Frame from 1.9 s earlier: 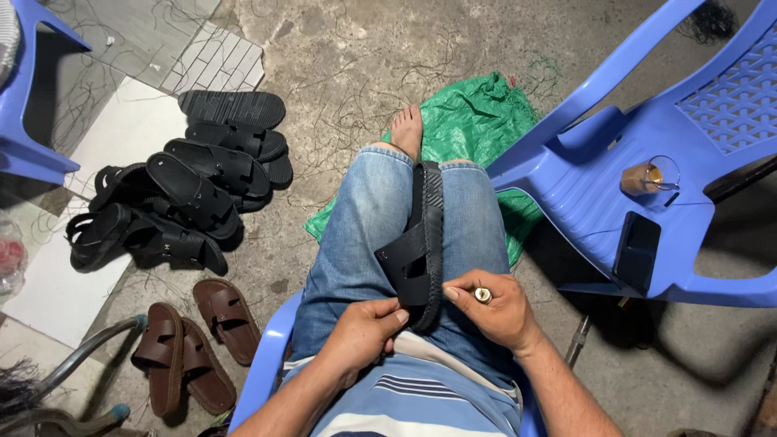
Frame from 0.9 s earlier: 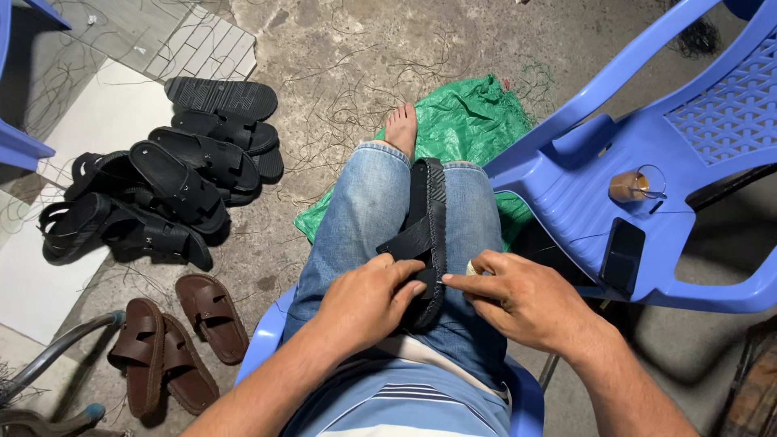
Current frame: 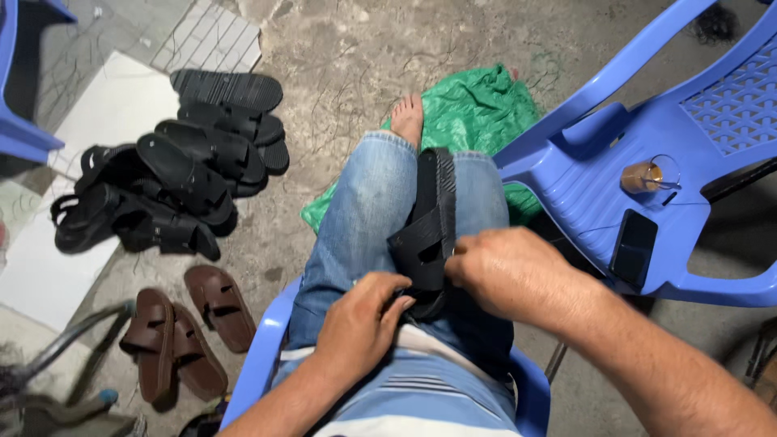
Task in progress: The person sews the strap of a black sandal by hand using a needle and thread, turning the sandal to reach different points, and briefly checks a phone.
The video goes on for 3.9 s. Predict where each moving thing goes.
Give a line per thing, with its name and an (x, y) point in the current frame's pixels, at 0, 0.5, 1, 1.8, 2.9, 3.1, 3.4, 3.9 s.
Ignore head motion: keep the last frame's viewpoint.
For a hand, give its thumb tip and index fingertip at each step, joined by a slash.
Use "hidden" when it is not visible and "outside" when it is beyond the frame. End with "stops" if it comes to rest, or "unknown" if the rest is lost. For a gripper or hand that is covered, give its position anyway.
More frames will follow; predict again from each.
brass-handled stitching awl: hidden hidden (450, 242) (482, 242) (488, 279) (490, 285) (491, 294) (499, 281)
black sewing thread: hidden hidden hidden (481, 265) (464, 279) (462, 282) (458, 285) (483, 267)
left hand: (409, 301)/(408, 285) (418, 327)/(425, 322) (424, 291)/(398, 284) (455, 285)/(442, 245) (438, 311)/(441, 307) (436, 312)/(437, 298) (400, 317)/(398, 308) (418, 313)/(424, 306)
right hand: (470, 281)/(468, 282) (468, 260)/(456, 258) (462, 247)/(452, 250) (512, 264)/(466, 241) unknown

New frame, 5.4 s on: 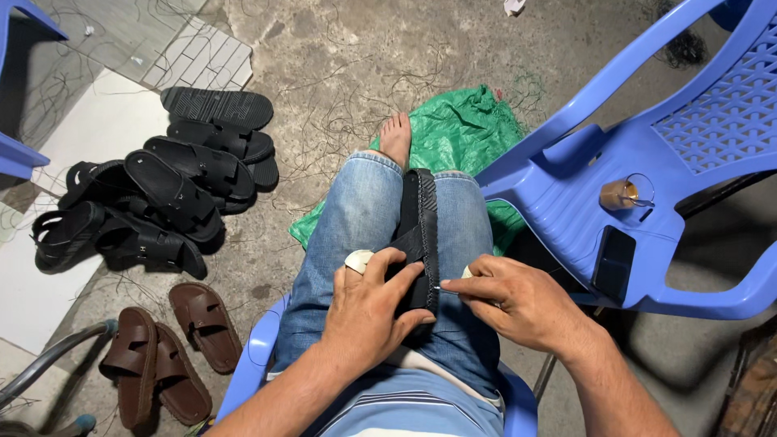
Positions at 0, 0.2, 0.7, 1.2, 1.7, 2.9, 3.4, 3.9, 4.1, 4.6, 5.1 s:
brass-handled stitching awl: (455, 289) (453, 285) (455, 291) (446, 286) hidden hidden hidden (477, 266) (476, 285) (569, 285) (654, 286)
black sewing thread: (261, 350) (266, 339) hidden hidden hidden hidden hidden (457, 279) (440, 292) (468, 301) (471, 311)
left hand: (431, 317)/(418, 265) (432, 315)/(420, 262) (440, 310)/(433, 263) (432, 309)/(423, 263) (413, 319)/(411, 279) (420, 307)/(395, 297) (404, 314)/(385, 296) (445, 302)/(441, 278) (429, 293)/(431, 286) (418, 316)/(424, 313) (401, 321)/(407, 303)
right hand: (470, 301)/(442, 286) (468, 299)/(439, 284) (467, 306)/(448, 282) (455, 293)/(440, 281) (441, 295)/(449, 283) (454, 272)/(446, 277) (470, 300)/(448, 282) (501, 288)/(459, 261) (451, 297)/(438, 267) (577, 244)/(567, 237) (601, 273)/(602, 257)

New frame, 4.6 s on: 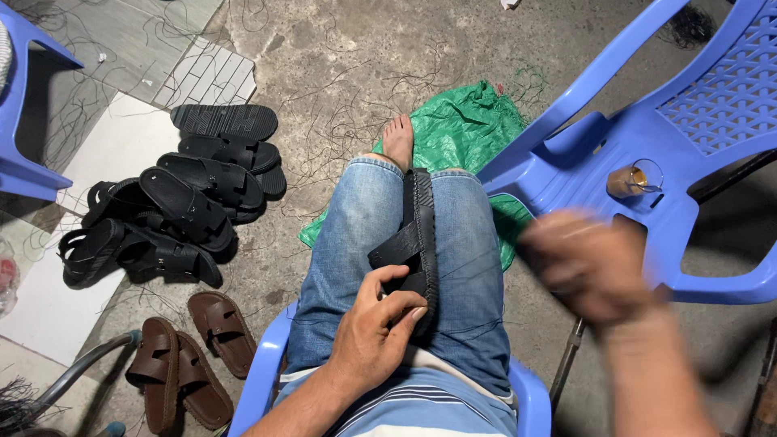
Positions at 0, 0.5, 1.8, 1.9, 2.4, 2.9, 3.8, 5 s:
black slide sandal: (413, 248) (413, 250) (411, 259) (414, 260) (415, 266) (422, 259) stops
brass-handled stitching awl: (568, 274) (658, 271) (475, 298) (483, 302) (479, 317) (479, 317) (488, 305) (484, 303)
black sewing thread: (467, 295) (475, 305) (436, 294) (439, 293) hidden hidden (354, 240) (395, 269)
left hand: (418, 311)/(424, 308) (401, 317)/(406, 299) (394, 329)/(406, 320) (352, 333)/(364, 332) (421, 328)/(412, 306) (420, 313)/(400, 318) (279, 201)/(284, 201) (387, 272)/(383, 257)
right hand: (572, 233)/(563, 226) (603, 261)/(605, 245) (449, 295)/(440, 291) (454, 299)/(444, 294) (452, 315)/(440, 309) (452, 312)/(442, 309) (462, 302)/(454, 302) (458, 301)/(450, 301)

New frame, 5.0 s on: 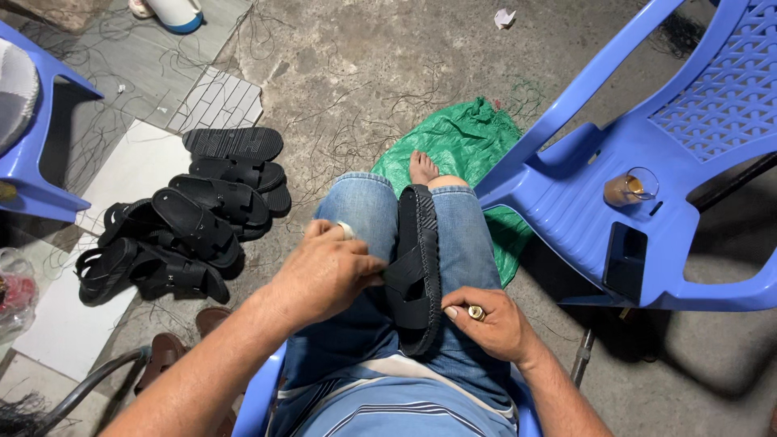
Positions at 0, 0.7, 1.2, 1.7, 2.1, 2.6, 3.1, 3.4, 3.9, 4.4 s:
brass-handled stitching awl: (475, 312) (474, 311) (476, 311) (507, 300) (451, 305) (447, 299) (443, 304) stops
black sewing thread: (386, 279) (352, 253) (276, 246) (366, 301) (302, 322) (310, 295) (313, 297) hidden hidden hidden
left hand: (379, 283)/(375, 268) (312, 255)/(329, 208) (109, 161)/(101, 154) (290, 278)/(287, 249) (417, 318)/(405, 296) (422, 318)/(406, 299) (430, 313)/(412, 303) (413, 315)/(411, 299) (410, 312)/(417, 310) (401, 299)/(407, 281)
right hand: (449, 310)/(442, 311) (449, 310)/(442, 311) (450, 310)/(443, 310) (496, 314)/(483, 286) (474, 321)/(439, 300) (466, 314)/(433, 295) (452, 319)/(440, 298) (442, 314)/(443, 298) (439, 318)/(430, 292) (439, 320)/(432, 295)

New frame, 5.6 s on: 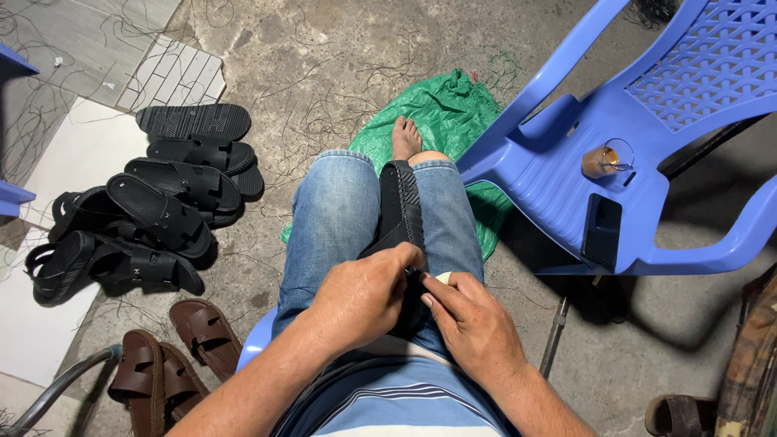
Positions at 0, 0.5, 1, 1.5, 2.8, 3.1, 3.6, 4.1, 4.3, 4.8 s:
brass-handled stitching awl: (424, 279) (490, 277) (461, 291) (462, 287) (456, 283) (460, 270) (468, 289) (483, 277) (450, 283) (442, 277)
black sewing thread: hidden (453, 276) (427, 284) (421, 288) (379, 294) (424, 265) (430, 279) hidden hidden hidden
left hand: (400, 285)/(413, 267) (388, 289)/(426, 259) (415, 281)/(419, 278) (408, 286)/(411, 282) (368, 304)/(360, 303) (373, 280)/(387, 274) (390, 269)/(414, 260) (423, 305)/(392, 283) (425, 301)/(392, 287) (420, 307)/(396, 288)
right hand: (429, 300)/(424, 276) (495, 306)/(463, 273) (439, 294)/(432, 263) (425, 297)/(426, 280) (435, 281)/(428, 274) (432, 272)/(429, 274) (438, 283)/(434, 281) (492, 296)/(462, 270) (461, 296)/(432, 278) (456, 291)/(425, 277)

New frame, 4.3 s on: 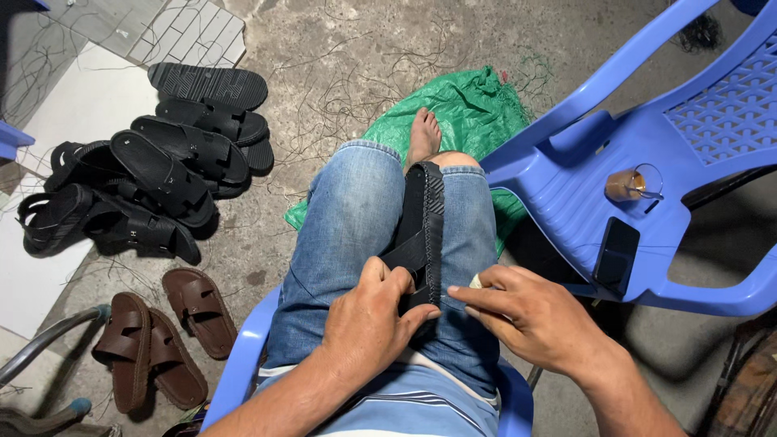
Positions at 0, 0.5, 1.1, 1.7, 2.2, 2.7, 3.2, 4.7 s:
brass-handled stitching awl: (467, 299) (459, 291) (454, 289) (451, 292) (450, 293) (447, 296) (444, 293) (449, 297)
black sewing thread: hidden hidden hidden (390, 291) (398, 286) (438, 294) (425, 279) (434, 288)
left hand: (438, 313)/(405, 294) (432, 318)/(409, 295) (442, 310)/(416, 298) (354, 285)/(339, 289) (366, 293)/(379, 281) (427, 305)/(438, 300) (411, 289)/(416, 271) (403, 323)/(409, 325)
right hand: (477, 314)/(450, 291) (472, 307)/(441, 288) (465, 299)/(447, 282) (450, 300)/(449, 285) (454, 308)/(447, 286) stops

